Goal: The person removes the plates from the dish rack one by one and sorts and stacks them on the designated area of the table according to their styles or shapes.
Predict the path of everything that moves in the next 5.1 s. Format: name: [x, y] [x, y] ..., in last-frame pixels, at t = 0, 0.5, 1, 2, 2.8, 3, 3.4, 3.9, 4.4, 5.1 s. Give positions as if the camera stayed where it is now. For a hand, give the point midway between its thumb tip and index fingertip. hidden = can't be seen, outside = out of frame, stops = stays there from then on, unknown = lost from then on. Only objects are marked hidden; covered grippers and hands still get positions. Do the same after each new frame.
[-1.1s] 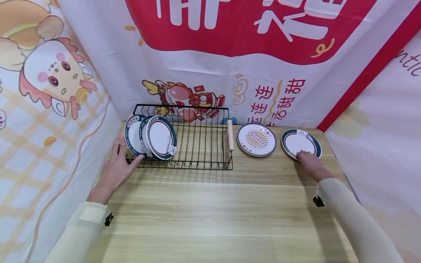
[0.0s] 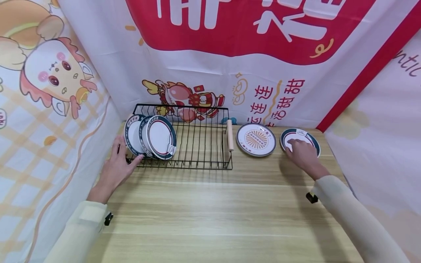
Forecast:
green-rimmed plate with red ring: [160, 138] [160, 138] [160, 138] [159, 135] [160, 133] [162, 131] [165, 130] [177, 127] [211, 115] [277, 99]
right hand: [283, 145] [246, 131] [195, 130] [146, 142] [144, 143] [148, 140] [157, 131] [176, 118] [211, 114] [279, 106]

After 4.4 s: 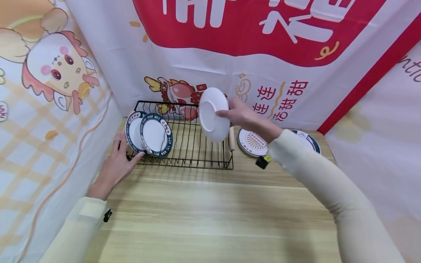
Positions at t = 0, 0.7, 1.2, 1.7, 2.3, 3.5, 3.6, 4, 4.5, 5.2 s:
green-rimmed plate with red ring: [214, 115] [280, 101] [301, 126] [306, 140] [306, 144] [303, 144] stops
right hand: [213, 114] [282, 107] [304, 136] [307, 150] [302, 157] [295, 159] [294, 159] [293, 159] [279, 139] [199, 125]

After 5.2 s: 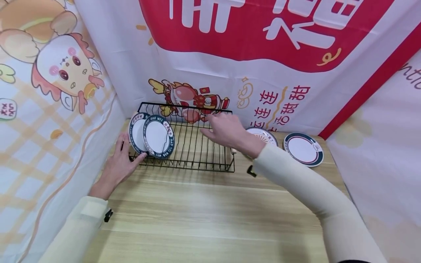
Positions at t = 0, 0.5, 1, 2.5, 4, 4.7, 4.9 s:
plate with lettered green rim: [158, 137] [158, 137] [157, 136] [164, 128] [254, 118] [289, 163] [295, 171]
right hand: [202, 127] [163, 138] [143, 141] [160, 128] [269, 133] [297, 181] [301, 190]

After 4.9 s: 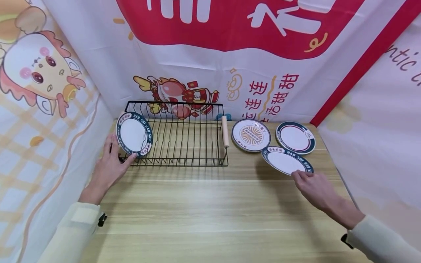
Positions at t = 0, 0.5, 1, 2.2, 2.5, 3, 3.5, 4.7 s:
plate with lettered green rim: [287, 161] [296, 174] [298, 175] stops
right hand: [295, 180] [302, 190] [300, 192] [282, 182] [258, 160] [205, 129] [143, 127] [115, 140]

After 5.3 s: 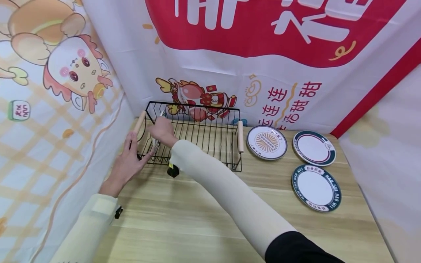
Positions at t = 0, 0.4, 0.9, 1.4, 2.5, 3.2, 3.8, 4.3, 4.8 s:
plate with lettered green rim: [159, 131] [162, 127] [181, 120] [224, 117] [314, 155] [323, 184] [320, 186] stops
right hand: [150, 129] [162, 119] [182, 115] [226, 116] [324, 173] [323, 201] [317, 204] [316, 203] [314, 203]

